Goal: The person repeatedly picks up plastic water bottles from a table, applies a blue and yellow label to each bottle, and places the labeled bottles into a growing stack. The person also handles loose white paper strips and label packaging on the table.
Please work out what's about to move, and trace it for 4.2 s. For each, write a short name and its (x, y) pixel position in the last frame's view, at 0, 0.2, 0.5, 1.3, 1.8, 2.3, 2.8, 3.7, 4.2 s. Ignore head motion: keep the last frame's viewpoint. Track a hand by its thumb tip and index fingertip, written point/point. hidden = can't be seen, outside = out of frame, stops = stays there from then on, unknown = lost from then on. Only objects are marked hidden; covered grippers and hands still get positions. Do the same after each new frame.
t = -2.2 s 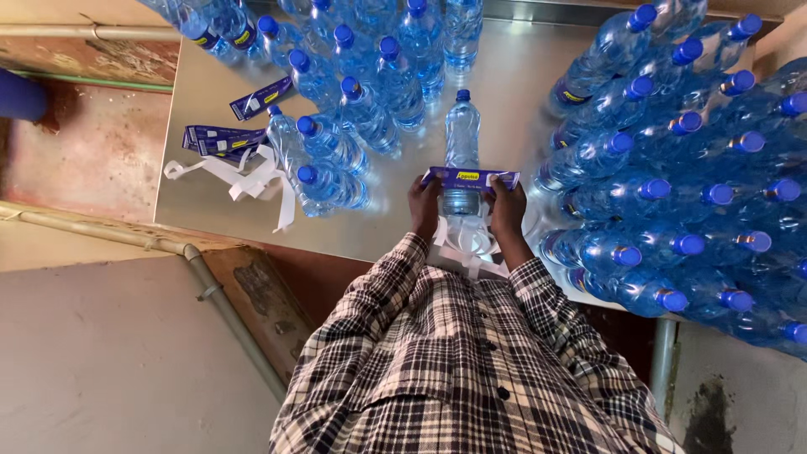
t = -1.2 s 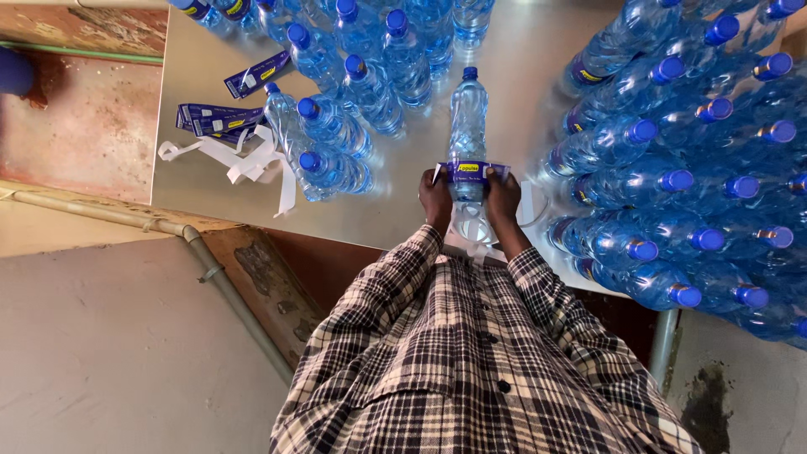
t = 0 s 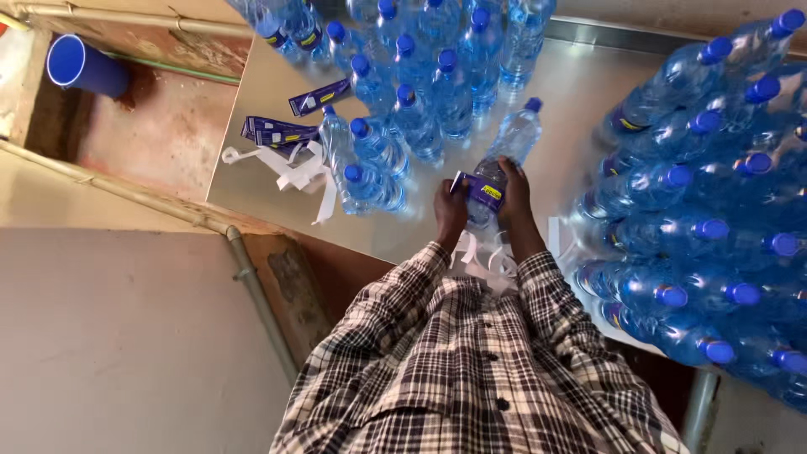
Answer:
clear blue-capped water bottle: (503, 160) (535, 129) (607, 126) (544, 158) (614, 32) (680, 27) stops
blue and yellow label: (483, 192) (494, 180) (527, 192) hidden hidden hidden hidden hidden hidden
left hand: (472, 166)/(466, 180) (475, 155)/(471, 170) (518, 138)/(509, 129) (562, 190)/(522, 123) (642, 32)/outside (661, 33)/outside (382, 237)/(421, 218) (274, 104)/(275, 109) (259, 97)/(252, 93)
right hand: (491, 137)/(496, 148) (532, 131)/(529, 122) (603, 162)/(562, 112) (540, 183)/(560, 145) (523, 246)/(548, 220) (499, 244)/(514, 220) (529, 218)/(553, 199) (496, 227)/(512, 203) (503, 217)/(516, 188)

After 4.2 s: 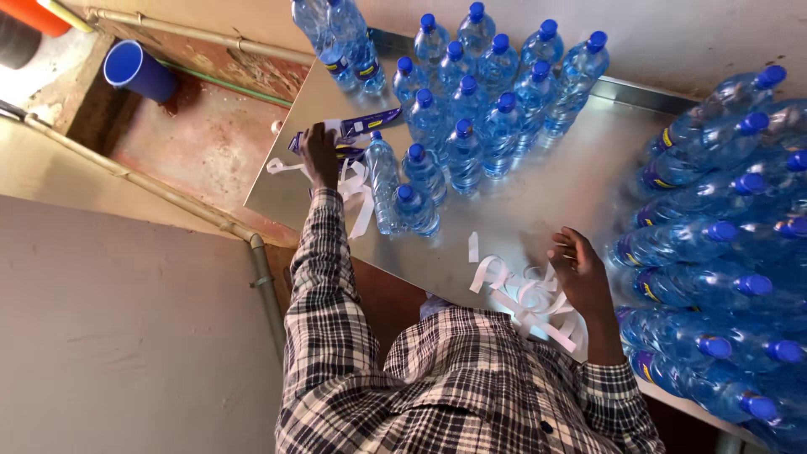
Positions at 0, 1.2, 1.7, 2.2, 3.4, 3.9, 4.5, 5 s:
blue and yellow label: (323, 134) (603, 244) (592, 228) (595, 210) (602, 237) (577, 207) (467, 132) (595, 237)
white backing paper strip: hidden hidden hidden hidden (610, 243) (627, 234) (583, 294) hidden
left hand: (338, 120)/(331, 116) (625, 234)/(615, 226) (581, 190)/(586, 202) (549, 194)/(552, 199) (597, 242)/(594, 240) (537, 202)/(540, 206) (475, 160)/(477, 162) (531, 280)/(538, 280)
right hand: (551, 258)/(565, 232) (608, 240)/(604, 249) (619, 239)/(613, 242) (644, 227)/(643, 231) (624, 247)/(630, 241) (647, 263)/(667, 247) (578, 292)/(592, 279) (628, 228)/(627, 231)

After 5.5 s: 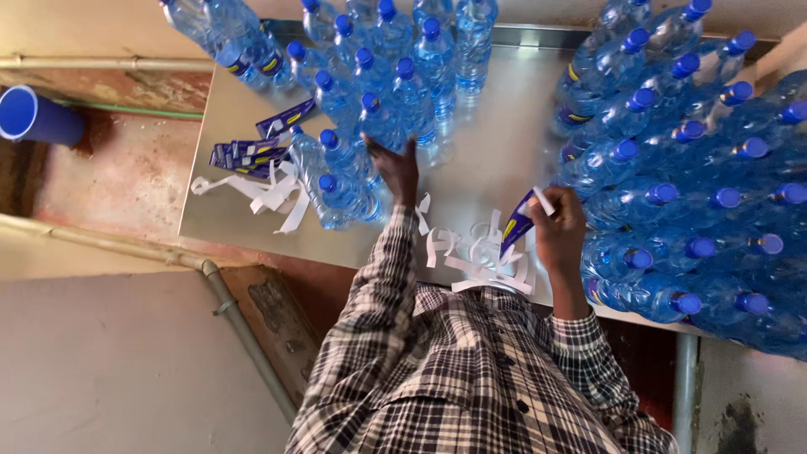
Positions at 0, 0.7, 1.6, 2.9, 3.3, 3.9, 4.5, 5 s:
clear blue-capped water bottle: (387, 132) (474, 152) (490, 158) (481, 165) (474, 167) (490, 160) (543, 128) (485, 166)
blue and yellow label: (520, 219) (487, 150) (488, 200) (472, 200) (464, 199) (470, 197) (495, 195) hidden
left hand: (421, 125)/(354, 121) (498, 150)/(463, 144) (461, 173)/(458, 187) (473, 180)/(460, 178) (471, 197)/(463, 190) (463, 170)/(457, 185) (507, 225)/(475, 174) (514, 186)/(478, 129)
right hand: (534, 207)/(543, 205) (510, 152)/(522, 157) (518, 189)/(526, 191) (495, 191)/(489, 183) (492, 166)/(473, 175) (485, 136)/(487, 144) (559, 154)/(511, 115) (492, 175)/(504, 140)

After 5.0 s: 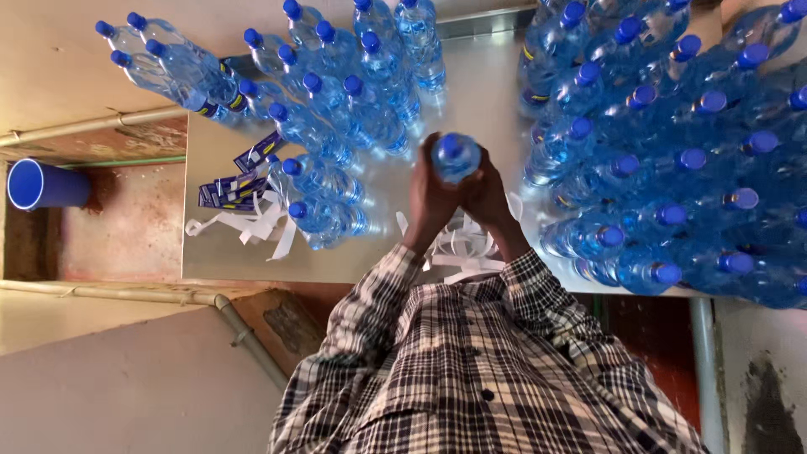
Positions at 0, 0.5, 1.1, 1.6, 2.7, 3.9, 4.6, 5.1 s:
clear blue-capped water bottle: (455, 164) (533, 91) (517, 103) stops
blue and yellow label: hidden hidden hidden (228, 187) (408, 200) (486, 173) (467, 185) (317, 147)
left hand: (483, 181)/(437, 131) (566, 95)/(557, 20) (208, 170)/(210, 164) (253, 169)/(248, 167) (402, 165)/(395, 135) (436, 217)/(418, 199) (463, 177)/(472, 171) (244, 147)/(258, 132)
right hand: (457, 175)/(465, 137) (481, 207)/(502, 180) (464, 216)/(478, 190) (458, 216)/(470, 193) (434, 160)/(431, 157) (521, 157)/(514, 160) (489, 174)/(493, 163) (527, 189)/(522, 182)

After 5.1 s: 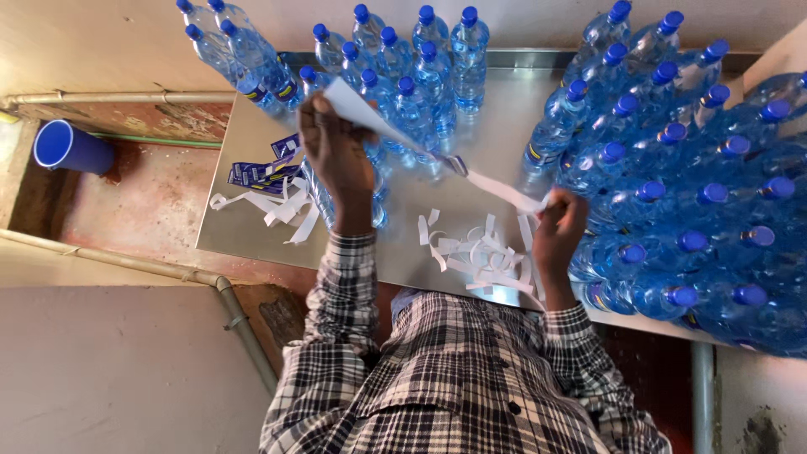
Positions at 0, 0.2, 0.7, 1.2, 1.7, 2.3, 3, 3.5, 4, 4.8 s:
clear blue-capped water bottle: (415, 120) (415, 120) (415, 120) (415, 120) (441, 149) (472, 169) (471, 168) (471, 168) (462, 171) (462, 171)
blue and yellow label: (378, 122) (348, 97) (484, 203) (528, 180) (507, 209) (483, 173) (474, 198) (473, 198) (459, 199) (453, 197)
white backing paper strip: (507, 193) (522, 225) stops
left hand: (317, 109)/(329, 100) (344, 112)/(349, 114) (469, 249)/(483, 250) (434, 143)/(408, 124) (470, 165)/(419, 146) (478, 177)/(463, 155) (443, 187)/(441, 198) (445, 184)/(448, 194) (441, 186)/(446, 197) (438, 181)/(436, 192)
right hand: (555, 201)/(552, 194) (515, 227)/(525, 208) (481, 202)/(492, 169) (551, 178)/(566, 168) (527, 203)/(536, 201) (511, 166)/(520, 167) (506, 185)/(511, 190) (503, 186)/(505, 190) (487, 192)/(480, 191) (443, 162)/(469, 178)

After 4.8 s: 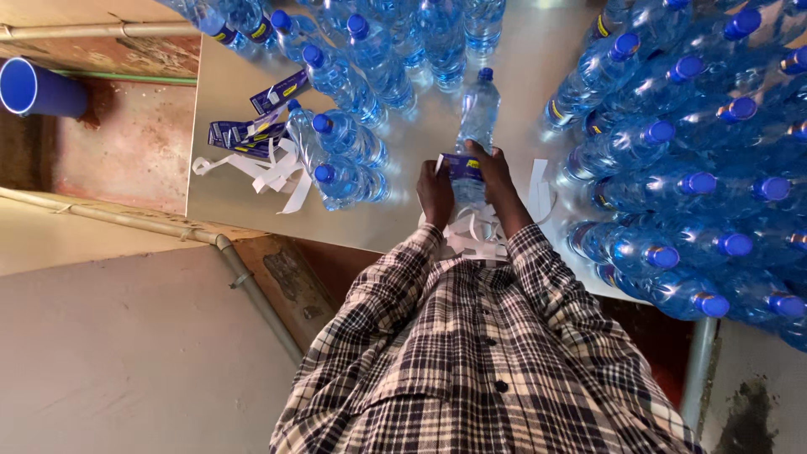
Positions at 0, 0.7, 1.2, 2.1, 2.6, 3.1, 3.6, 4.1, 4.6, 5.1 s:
clear blue-capped water bottle: (474, 136) (538, 85) (618, 75) (549, 55) (464, 84) (480, 80) (521, 43) (586, 34) stops
blue and yellow label: (463, 166) (496, 148) (527, 167) (521, 158) (472, 167) (490, 169) (510, 133) (528, 100) (546, 69) (546, 69)
left hand: (446, 148)/(443, 160) (471, 126)/(464, 121) (514, 147)/(507, 132) (561, 205)/(478, 103) (441, 139)/(470, 124) (492, 158)/(479, 82) (567, 46)/(500, 9) (603, 45)/outside (304, 191)/(309, 193) (238, 95)/(236, 99)
right hand: (452, 127)/(481, 139) (526, 118)/(520, 94) (607, 159)/(544, 100) (500, 161)/(588, 109) (585, 159)/(523, 100) (557, 154)/(537, 115) (532, 240)/(545, 224) (521, 235)/(531, 217) (483, 209)/(494, 188) (481, 219)/(495, 198)

